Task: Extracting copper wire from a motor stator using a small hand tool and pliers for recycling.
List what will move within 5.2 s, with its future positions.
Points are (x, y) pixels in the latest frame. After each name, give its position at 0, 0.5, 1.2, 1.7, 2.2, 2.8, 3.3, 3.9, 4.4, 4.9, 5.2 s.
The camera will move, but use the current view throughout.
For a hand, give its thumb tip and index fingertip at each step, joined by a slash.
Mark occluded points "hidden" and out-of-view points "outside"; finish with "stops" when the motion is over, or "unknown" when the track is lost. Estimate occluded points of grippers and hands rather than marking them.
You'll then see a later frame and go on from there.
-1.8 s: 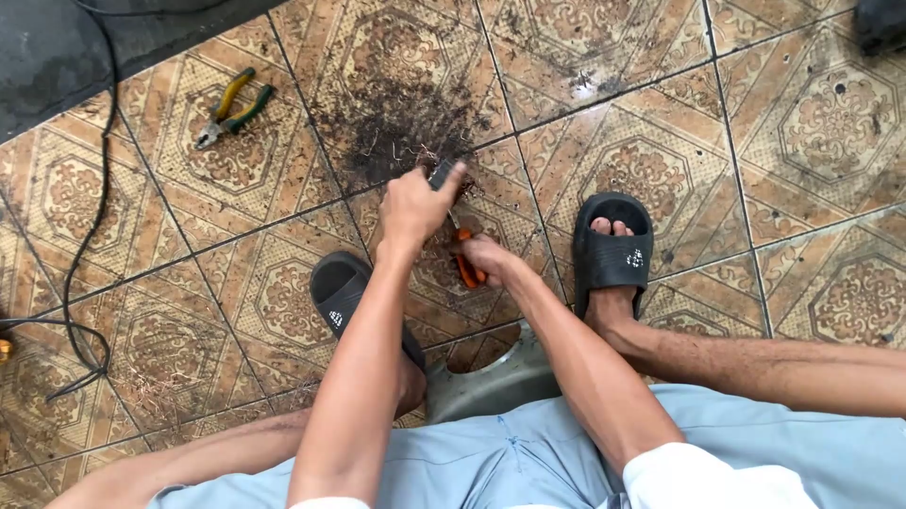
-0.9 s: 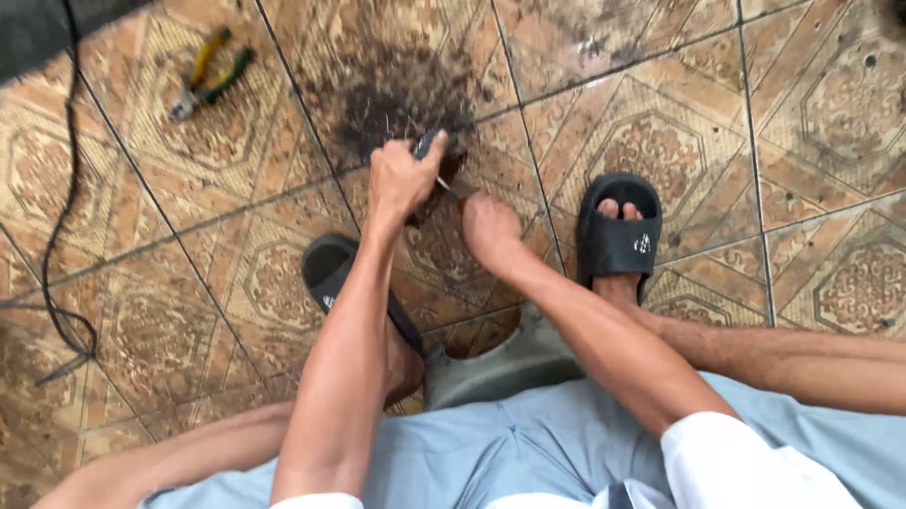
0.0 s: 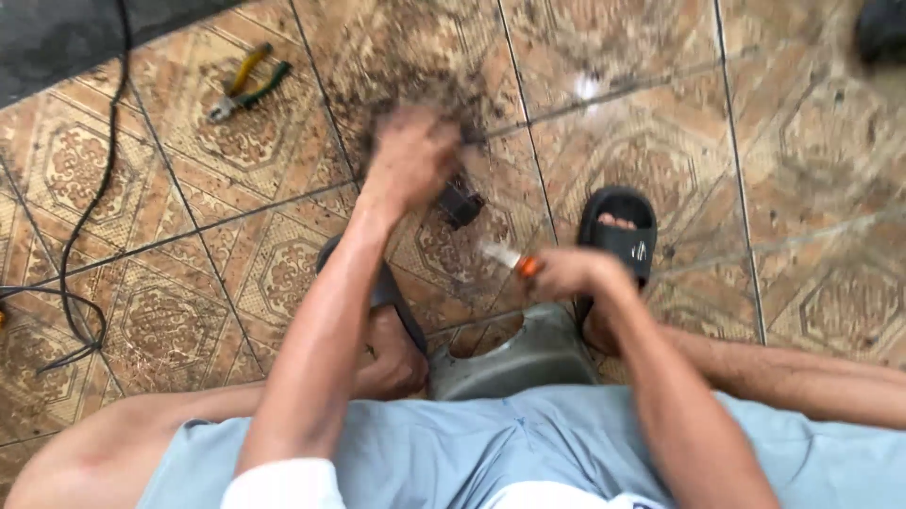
dark motor stator with copper windings: (447, 192) (442, 158) (445, 168) (441, 170) (444, 167) (452, 174) (454, 173) (450, 167) (455, 186) (448, 190) (440, 175)
orange-handled needle-nose pliers: (527, 266) (461, 244) (456, 228) (460, 224) (457, 227) (465, 231) (466, 226) (477, 247) (480, 250) (472, 253) (477, 259)
left hand: (459, 157)/(454, 134) (436, 120)/(435, 154) (432, 146)/(432, 186) (433, 139)/(432, 180) (464, 148)/(434, 180) (475, 164)/(454, 168) (475, 164)/(446, 181) (464, 154)/(439, 173) (477, 179)/(450, 188) (470, 194)/(445, 197) (458, 146)/(427, 170)
right hand: (542, 287)/(537, 291) (454, 240)/(452, 250) (444, 221)/(449, 237) (446, 217)/(446, 231) (444, 242)/(457, 218) (470, 256)/(477, 254) (456, 246)/(470, 243) (467, 267)/(477, 263) (470, 262)/(480, 261) (464, 260)/(476, 265) (478, 282)/(483, 276)

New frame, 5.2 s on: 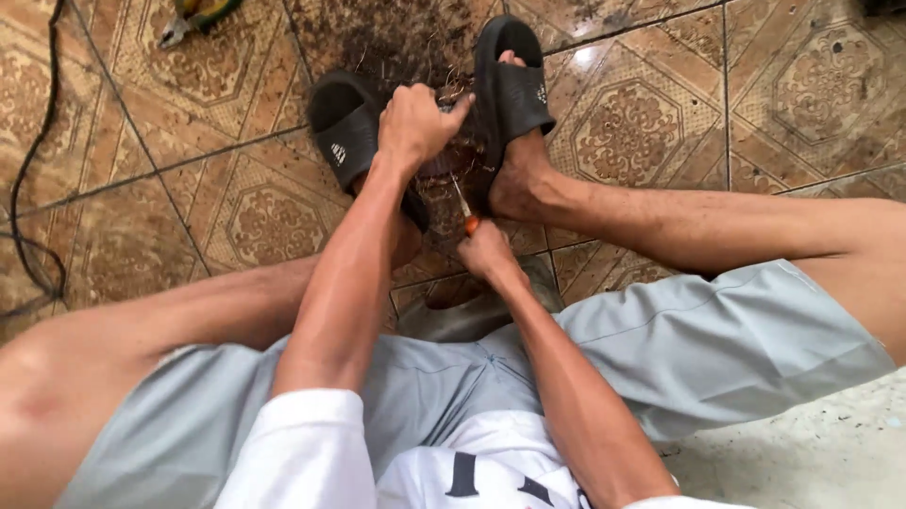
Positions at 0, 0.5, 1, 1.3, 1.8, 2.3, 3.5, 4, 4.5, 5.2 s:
dark motor stator with copper windings: (444, 130) (441, 130) (441, 131) (435, 126) (432, 128) (435, 129) (434, 153) (430, 120) stops
orange-handled needle-nose pliers: (471, 223) (472, 226) (463, 190) (461, 189) (462, 216) (454, 208) (459, 211) (472, 218) (484, 219) (480, 217)
left hand: (467, 100)/(430, 124) (462, 109)/(429, 130) (458, 116)/(433, 143) (451, 109)/(426, 133) (449, 103)/(423, 131) (449, 106)/(427, 135) (452, 135)/(424, 153) (444, 95)/(416, 128) (447, 94)/(417, 133) (450, 88)/(419, 114)
right hand: (471, 246)/(475, 241) (459, 219)/(456, 229) (460, 208)/(458, 214) (446, 194)/(457, 211) (454, 222)/(458, 228) (449, 205)/(442, 218) (450, 224)/(449, 227) (462, 227)/(467, 236) (486, 235)/(495, 222) (471, 227)/(484, 225)

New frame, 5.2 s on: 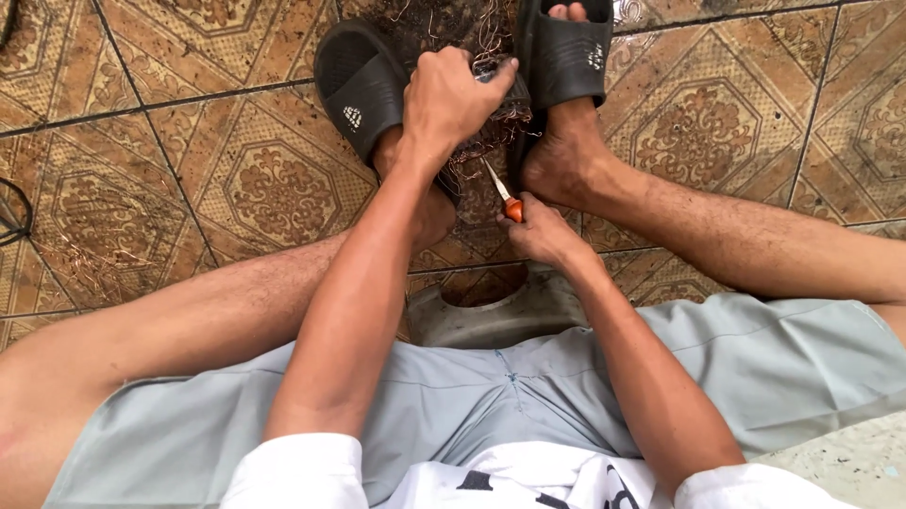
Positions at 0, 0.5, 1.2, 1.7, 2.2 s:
orange-handled needle-nose pliers: (512, 209) (511, 203) (495, 184) (487, 146) (478, 158)
left hand: (509, 65)/(465, 88) (498, 75)/(459, 114) (516, 90)/(482, 115) unknown
right hand: (502, 220)/(514, 218) (502, 218)/(510, 214) (491, 174)/(486, 195) (502, 170)/(507, 171) (508, 183)/(506, 148)

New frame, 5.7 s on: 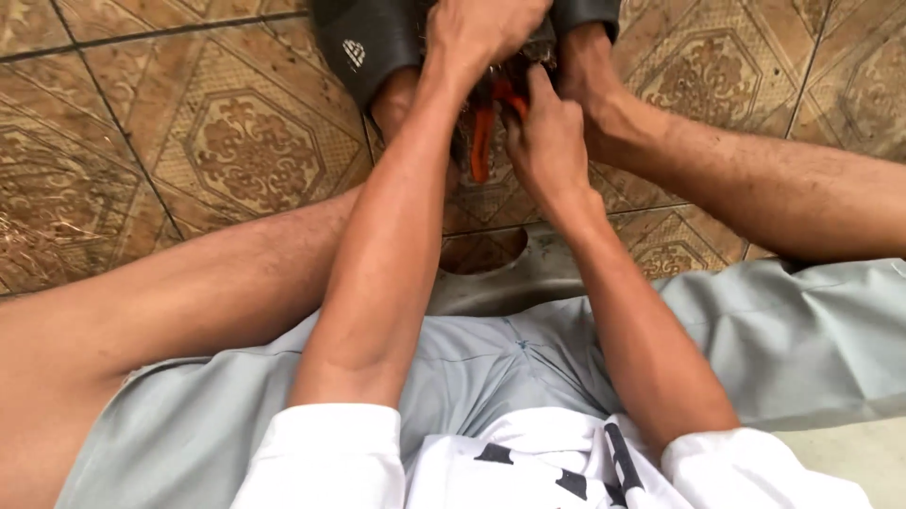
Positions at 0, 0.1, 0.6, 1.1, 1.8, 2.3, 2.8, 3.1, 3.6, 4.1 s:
dark motor stator with copper windings: (512, 42) (510, 46) (492, 104) (471, 100) (473, 59) (485, 46) (478, 41) (495, 61) stops
orange-handled needle-nose pliers: (494, 106) (506, 126) (620, 191) (619, 212) (577, 157) (528, 138) (526, 123) (556, 117) (540, 168) (545, 160)
left hand: outside/(512, 6) outside/(504, 7) (524, 114)/(489, 90) (498, 71)/(468, 35) (522, 28)/(489, 45) (521, 23)/(503, 20) (546, 2)/(500, 25) (505, 3)/(485, 11) (550, 159)/(540, 180) (531, 142)/(540, 165)
right hand: (516, 120)/(522, 88) (526, 136)/(542, 117) (644, 215)/(616, 221) (618, 219)/(603, 220) (552, 193)/(577, 222) (514, 175)/(533, 172) (524, 175)/(535, 134) (553, 125)/(539, 66) (543, 233)/(544, 181) (594, 179)/(594, 151)

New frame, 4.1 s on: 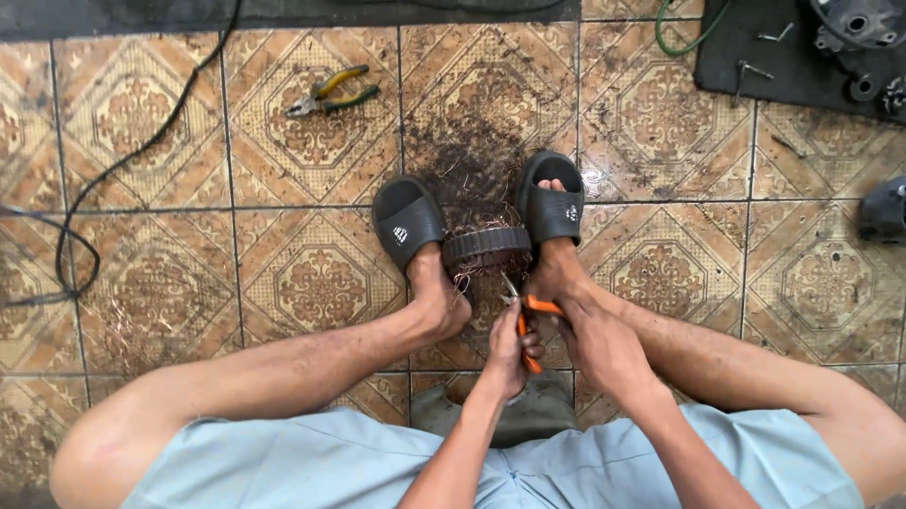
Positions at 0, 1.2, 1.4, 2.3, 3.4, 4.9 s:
orange-handled needle-nose pliers: (525, 311) (520, 291) (526, 290) (517, 295) (519, 301) (483, 310)
left hand: (516, 297)/(524, 314) (510, 282)/(534, 284) (514, 284)/(537, 289) (501, 286)/(527, 288) (520, 281)/(528, 297) (500, 213)/(474, 235)
right hand: (561, 330)/(563, 309) (532, 284)/(532, 268) (543, 287)/(535, 254) (534, 300)/(533, 284) (525, 301)/(528, 297) (484, 326)/(483, 330)

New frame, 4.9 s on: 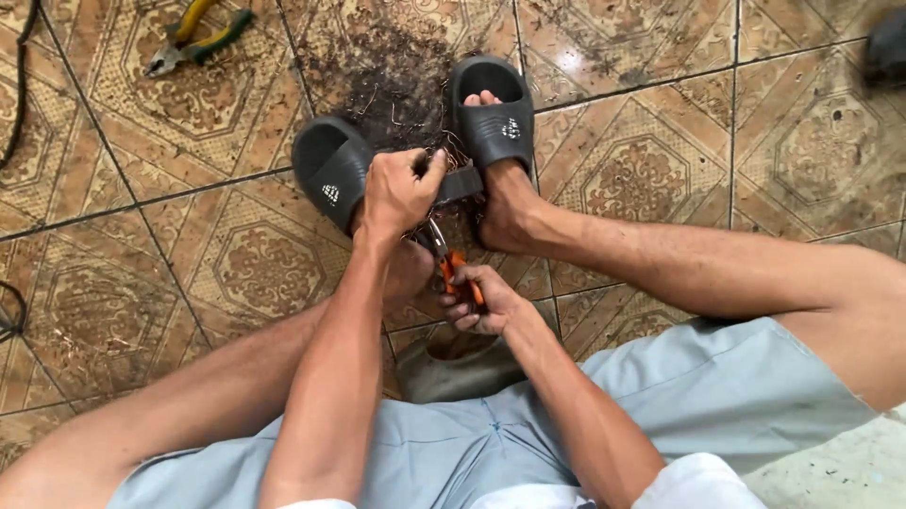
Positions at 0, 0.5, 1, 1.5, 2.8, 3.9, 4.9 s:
orange-handled needle-nose pliers: (452, 264) (462, 253) (455, 245) (466, 264) (483, 261) (484, 253) (462, 263)
left hand: (443, 154)/(421, 186) (445, 162)/(432, 184) (446, 164)/(433, 186) (438, 156)/(436, 182) (443, 163)/(435, 181) (447, 163)/(440, 190) (452, 171)/(439, 186)
right hand: (456, 282)/(456, 285) (466, 268)/(485, 275) (454, 269)/(467, 276) (460, 284)/(464, 287) (481, 279)/(482, 286) (469, 247)/(491, 262) (490, 195)/(487, 112)

